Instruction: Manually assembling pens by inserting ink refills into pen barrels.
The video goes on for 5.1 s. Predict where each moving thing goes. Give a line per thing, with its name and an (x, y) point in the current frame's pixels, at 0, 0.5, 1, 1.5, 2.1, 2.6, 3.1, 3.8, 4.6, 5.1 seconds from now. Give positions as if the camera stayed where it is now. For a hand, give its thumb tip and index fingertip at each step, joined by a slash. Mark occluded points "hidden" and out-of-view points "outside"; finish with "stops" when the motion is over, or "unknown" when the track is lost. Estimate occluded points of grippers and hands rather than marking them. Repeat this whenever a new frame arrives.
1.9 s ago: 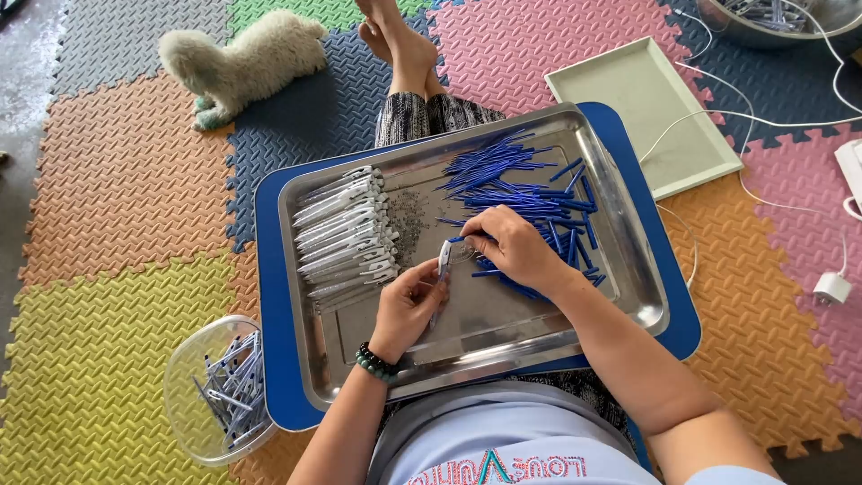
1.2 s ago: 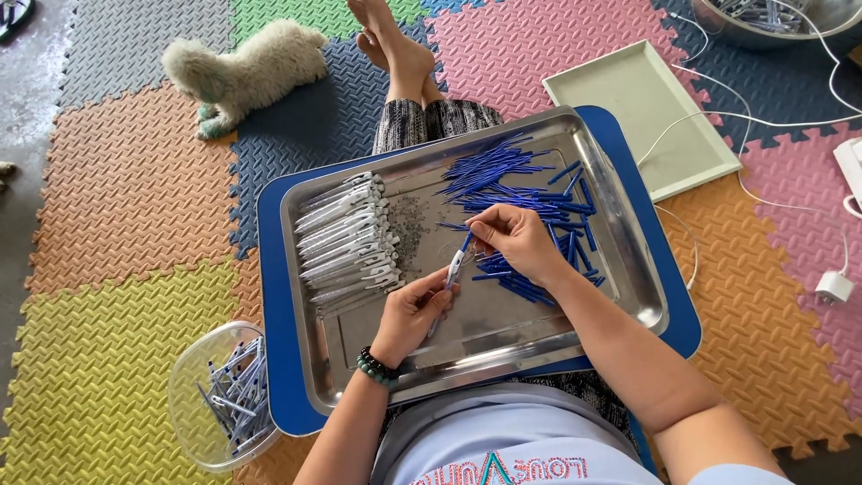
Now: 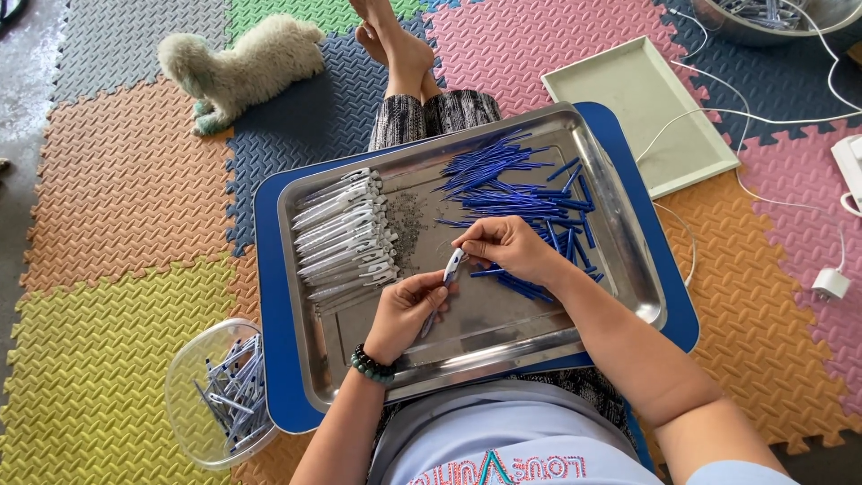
white pen barrel: (447, 279) (423, 270) hidden hidden hidden hidden hidden hidden hidden hidden
white pen barrel: hidden hidden hidden (376, 292) (375, 293) (441, 272) (436, 272) (422, 270) (446, 279) (430, 274)
thin blue ink refill: hidden hidden hidden hidden hidden hidden (457, 219) (454, 223) (468, 240) hidden
left hand: (445, 291)/(447, 272) (418, 288)/(422, 267) (233, 384)/(219, 369) (346, 260)/(351, 243) (346, 258)/(347, 251) (439, 279)/(441, 269) (432, 276)/(435, 263) (414, 270)/(422, 253) (435, 282)/(446, 263) (424, 276)/(431, 255)
right hand: (463, 243)/(458, 250) (459, 242)/(450, 239) (433, 361)/(436, 357) (443, 315)/(439, 307) (468, 245)/(464, 239) (453, 234)/(456, 226) (478, 211)/(474, 214) (476, 214)/(472, 212) (484, 225)/(467, 227) (475, 236)/(477, 231)

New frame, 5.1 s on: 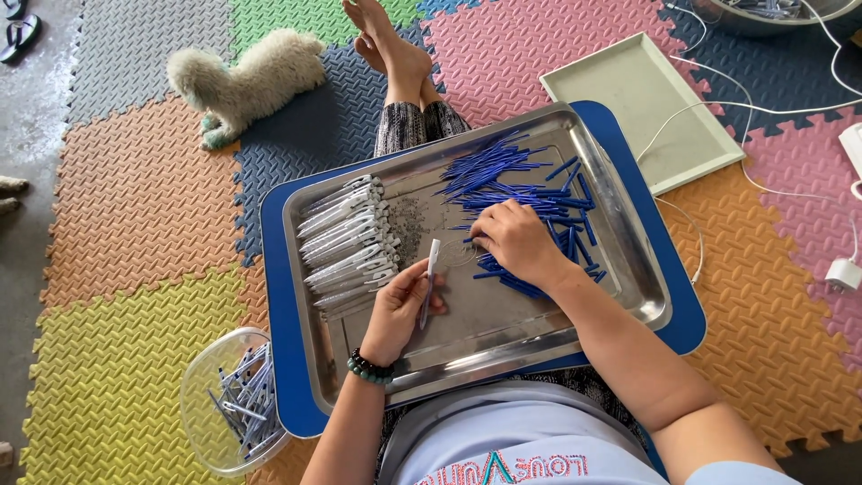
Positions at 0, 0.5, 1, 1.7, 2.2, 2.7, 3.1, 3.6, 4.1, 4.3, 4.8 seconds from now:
white pen barrel: (430, 278) (438, 282) (440, 283) (444, 278) (444, 278) (442, 287) (284, 313) hidden hidden hidden hidden
left hand: (423, 281)/(431, 259) (431, 285)/(439, 265) (434, 286)/(443, 267) (434, 285)/(442, 269) (434, 284)/(444, 269) (436, 287)/(444, 273) (285, 326)/(280, 300) (310, 321)/(307, 299) (368, 291)/(368, 277) (373, 299)/(368, 285) (363, 310)/(365, 292)
right hand: (474, 239)/(476, 234) (466, 236)/(458, 237) (470, 234)/(470, 219) (460, 243)/(456, 242) (458, 242)/(455, 244) (458, 242)/(454, 243) (482, 225)/(482, 219) (437, 287)/(412, 272) (442, 271)/(439, 264) (446, 258)/(447, 253) (459, 252)/(453, 238)

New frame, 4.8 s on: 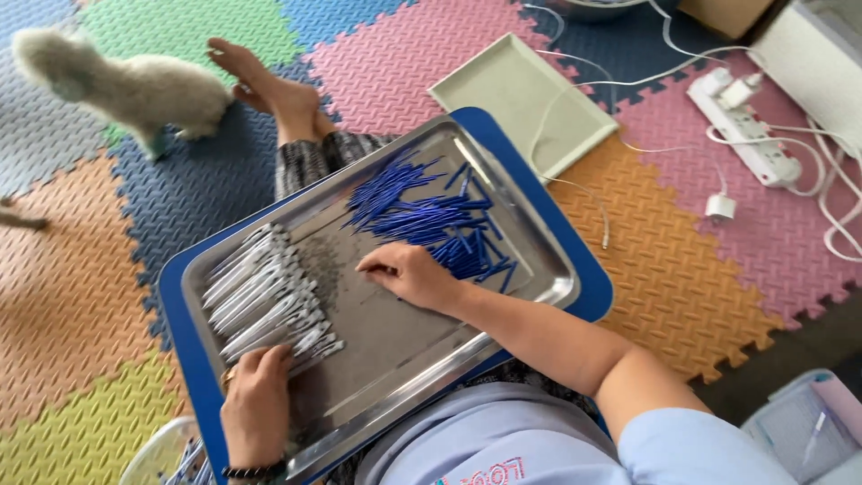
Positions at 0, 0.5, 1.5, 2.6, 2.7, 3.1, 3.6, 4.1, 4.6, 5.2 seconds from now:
white pen barrel: (310, 360) (365, 320) (357, 328) (379, 333) (379, 333) (379, 331) (391, 352) (355, 323) (374, 326) (374, 325)
thin blue ink refill: hidden hidden hidden (374, 260) (373, 264) (372, 292) (353, 288) (335, 284) hidden hidden
blue pen plunger tube: hidden hidden hidden hidden hidden hidden hidden (406, 295) (376, 268) (374, 280)
left hand: (286, 365)/(285, 346) (366, 333)/(363, 310) (358, 338)/(350, 313) (381, 344)/(359, 296) (381, 342)/(360, 295) (382, 343)/(365, 298) (394, 361)/(393, 320) (357, 330)/(344, 297) (378, 334)/(370, 301) (375, 333)/(371, 303)
right hand: (369, 280)/(359, 269) (363, 285)/(359, 278) (405, 244)/(406, 246) (377, 262)/(374, 247) (375, 272)/(370, 267) (374, 288)/(369, 291) (359, 318)/(348, 310) (404, 303)/(404, 293) (376, 257)/(369, 239) (375, 267)/(372, 259)

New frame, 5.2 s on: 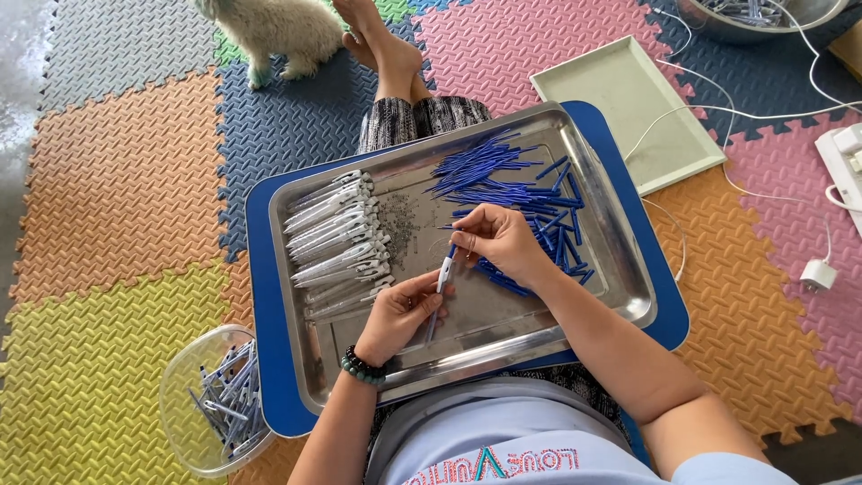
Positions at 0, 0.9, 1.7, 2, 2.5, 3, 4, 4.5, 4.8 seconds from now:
left hand: (439, 299)/(441, 270) (428, 291)/(433, 271) (431, 290)/(435, 272) (429, 289)/(435, 271) (427, 291)/(431, 268) (217, 386)/(204, 372) (424, 290)/(430, 271) (429, 290)/(431, 272) (420, 285)/(421, 267)
right hand: (457, 235)/(455, 227) (448, 246)/(446, 250) (446, 248)/(448, 253) (448, 245)/(449, 250) (449, 239)/(447, 242) (436, 265)/(436, 263) (451, 231)/(450, 222) (443, 243)/(443, 237) (484, 208)/(483, 207)

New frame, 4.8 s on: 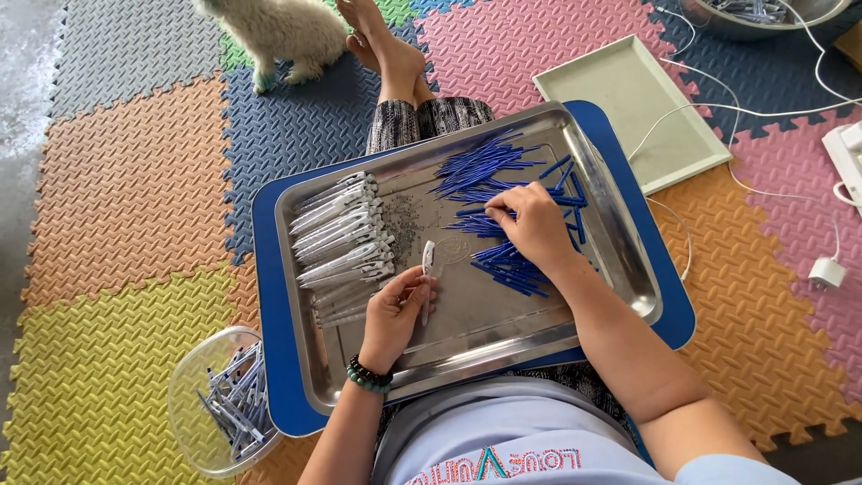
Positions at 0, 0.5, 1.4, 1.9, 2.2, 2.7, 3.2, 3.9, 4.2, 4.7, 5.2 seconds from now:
white pen barrel: (427, 276) (431, 281) (434, 285) (429, 281) (427, 281) (437, 281) (437, 280) (438, 280) (437, 282) (287, 300) hidden
blue pen plunger tube: hidden hidden hidden (455, 226) (445, 241) (457, 239) (454, 245) hidden hidden hidden hidden
left hand: (425, 287)/(425, 268) (429, 290)/(430, 272) (432, 296)/(435, 278) (428, 290)/(429, 271) (427, 289)/(428, 272) (432, 294)/(435, 276) (431, 294)/(434, 278) (432, 295)/(434, 280) (433, 295)/(435, 280) (296, 324)/(283, 302) (305, 331)/(307, 317)
right hand: (488, 210)/(487, 209) (468, 224)/(464, 223) (477, 209)/(473, 209) (458, 224)/(458, 223) (451, 236)/(446, 235) (464, 227)/(458, 217) (459, 235)/(454, 237) (455, 245)/(455, 254) (454, 246)/(451, 253) (459, 237)/(455, 231) (438, 261)/(421, 248)

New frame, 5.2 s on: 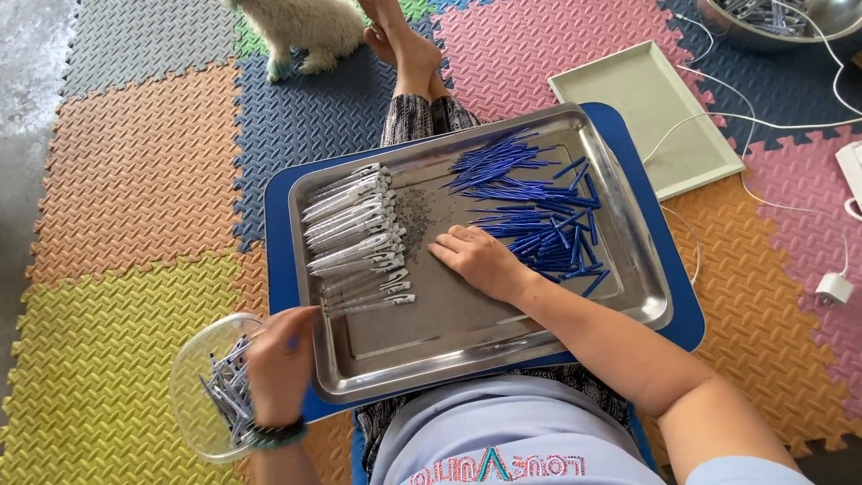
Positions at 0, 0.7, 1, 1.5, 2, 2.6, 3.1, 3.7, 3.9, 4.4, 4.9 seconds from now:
left hand: (313, 324)/(315, 310) (436, 284)/(439, 271) (442, 282)/(443, 271) (438, 280)/(438, 262) (439, 282)/(431, 263) (451, 288)/(448, 269) stops
right hand: (447, 258)/(430, 244) (466, 224)/(464, 213) (454, 235)/(457, 227) (463, 228)/(460, 225) (491, 222)/(492, 219) (480, 242)/(479, 233) stops

